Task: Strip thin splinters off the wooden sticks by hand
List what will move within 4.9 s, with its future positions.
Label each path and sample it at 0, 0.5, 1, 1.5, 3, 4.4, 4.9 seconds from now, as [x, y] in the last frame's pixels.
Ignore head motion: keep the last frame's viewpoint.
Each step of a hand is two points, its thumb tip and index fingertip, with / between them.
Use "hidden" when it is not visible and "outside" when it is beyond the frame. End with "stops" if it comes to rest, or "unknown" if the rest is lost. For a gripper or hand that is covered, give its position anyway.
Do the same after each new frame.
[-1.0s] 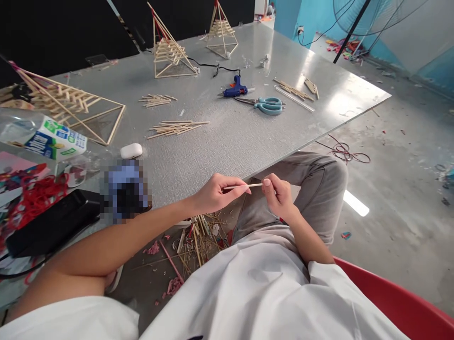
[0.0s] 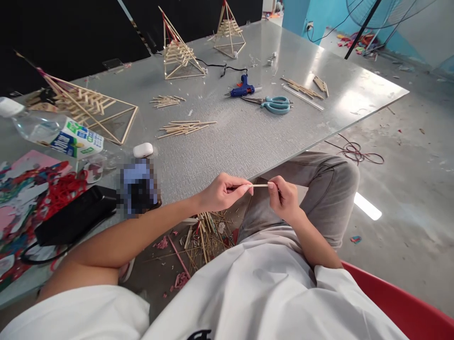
thin wooden stick: [254, 185] [251, 183] [252, 179] [250, 181] [257, 199] [249, 193] [251, 193]
left hand: [251, 189]/[250, 198] [254, 187]/[253, 194] [254, 180]/[253, 188] [255, 187]/[253, 190] [256, 199]/[257, 203] [256, 196]/[258, 203] [255, 196]/[254, 205]
right hand: [269, 184]/[268, 193] [270, 182]/[267, 189] [268, 184]/[266, 191] [266, 176]/[271, 193] [268, 186]/[283, 197] [262, 191]/[262, 197] [259, 191]/[258, 199]

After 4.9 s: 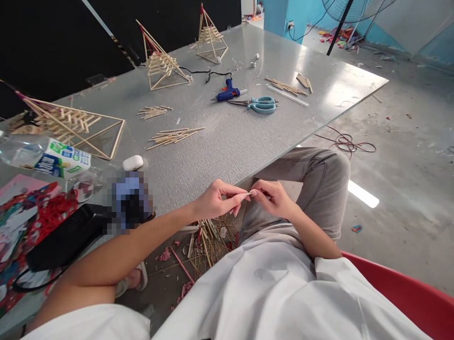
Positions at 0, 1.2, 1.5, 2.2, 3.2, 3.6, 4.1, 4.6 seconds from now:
thin wooden stick: [243, 195] [236, 202] [242, 195] [248, 188] [246, 190] [250, 196] [251, 207] [252, 209]
left hand: [247, 197]/[248, 206] [251, 193]/[245, 201] [244, 181]/[248, 192] [245, 192]/[252, 196] [250, 192]/[248, 198] [250, 198]/[250, 203] [252, 206]/[245, 212] [245, 211]/[255, 202]
right hand: [251, 192]/[252, 199] [254, 195]/[251, 200] [262, 191]/[258, 194] [262, 186]/[259, 188] [260, 189]/[255, 190] [260, 191]/[262, 196] [264, 197]/[266, 203] [262, 202]/[265, 205]

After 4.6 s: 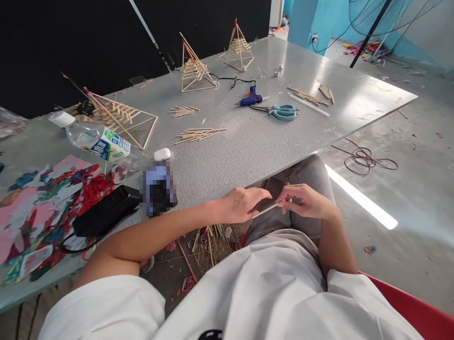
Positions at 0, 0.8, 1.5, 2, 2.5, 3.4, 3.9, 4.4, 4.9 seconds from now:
thin wooden stick: [266, 210] [267, 187] [268, 192] [267, 193] [271, 190] [270, 195] stops
left hand: [258, 211]/[268, 203] [264, 191]/[266, 190] [268, 195]/[268, 195] [268, 197]/[255, 198] [267, 199]/[253, 200] [262, 199]/[268, 198] [261, 200]/[268, 199] [260, 204]/[269, 200] [262, 202]/[264, 200]
right hand: [277, 204]/[279, 207] [279, 188]/[281, 192] [280, 193]/[282, 198] [282, 193]/[284, 198] unknown

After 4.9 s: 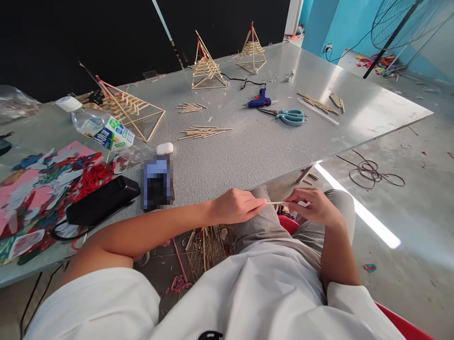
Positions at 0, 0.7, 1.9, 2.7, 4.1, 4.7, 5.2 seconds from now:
thin wooden stick: [273, 203] [277, 204] [271, 206] [276, 186] [250, 195] [261, 183] [262, 188]
left hand: [262, 207]/[264, 205] [262, 202]/[264, 208] [264, 208]/[263, 214] [263, 192]/[273, 179] [260, 187]/[250, 199] [262, 185]/[266, 179] [265, 190]/[267, 176]
right hand: [284, 204]/[286, 208] [293, 204]/[297, 210] [284, 202]/[285, 204] [296, 188]/[295, 190] [237, 212]/[241, 211] [268, 192]/[263, 183] [267, 188]/[262, 189]

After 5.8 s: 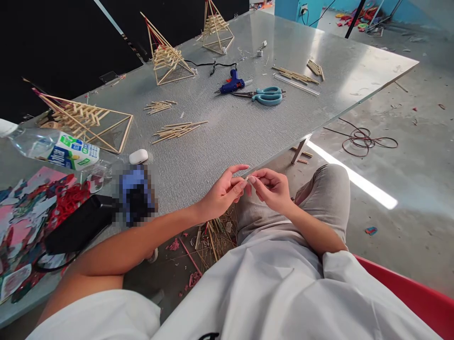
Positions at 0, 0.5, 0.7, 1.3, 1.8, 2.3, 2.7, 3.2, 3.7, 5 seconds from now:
thin wooden stick: [245, 180] [245, 180] [245, 180] [248, 179] [248, 179] [247, 180] [250, 181] [252, 185] [253, 185] [260, 178]
left hand: [247, 182]/[249, 170] [246, 181]/[250, 168] [246, 180]/[248, 166] [248, 183]/[249, 181] [249, 186]/[247, 187] [247, 180]/[250, 187] [250, 185]/[249, 187] [255, 192]/[248, 190] [255, 192]/[252, 188] [251, 193]/[260, 189]
right hand: [249, 178]/[249, 183] [249, 176]/[245, 181] [249, 179]/[244, 181] [252, 180]/[247, 182] [251, 181]/[248, 182] [251, 177]/[250, 182] [259, 166]/[258, 170] [259, 184]/[253, 185] [259, 185]/[253, 186] [273, 169]/[270, 170]

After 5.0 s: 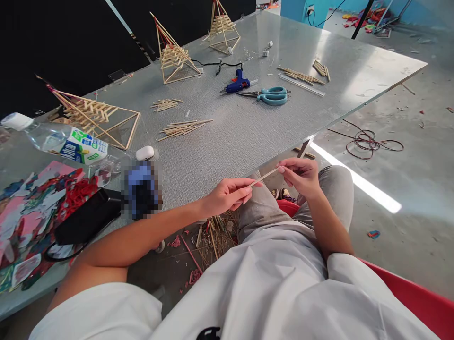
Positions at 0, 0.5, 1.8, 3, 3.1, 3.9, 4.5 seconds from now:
thin wooden stick: [264, 177] [262, 178] [265, 175] [269, 175] [269, 175] [255, 188] [257, 187]
left hand: [255, 191]/[263, 187] [252, 188]/[250, 198] [254, 185]/[258, 189] [255, 187]/[261, 188] [254, 187]/[259, 186] [257, 194]/[260, 193] [253, 193]/[259, 191]
right hand: [277, 167]/[274, 168] [273, 169]/[271, 172] [280, 165]/[279, 168] [289, 164]/[284, 167] [317, 144]/[303, 160] [261, 189]/[254, 192] [267, 188]/[271, 195]

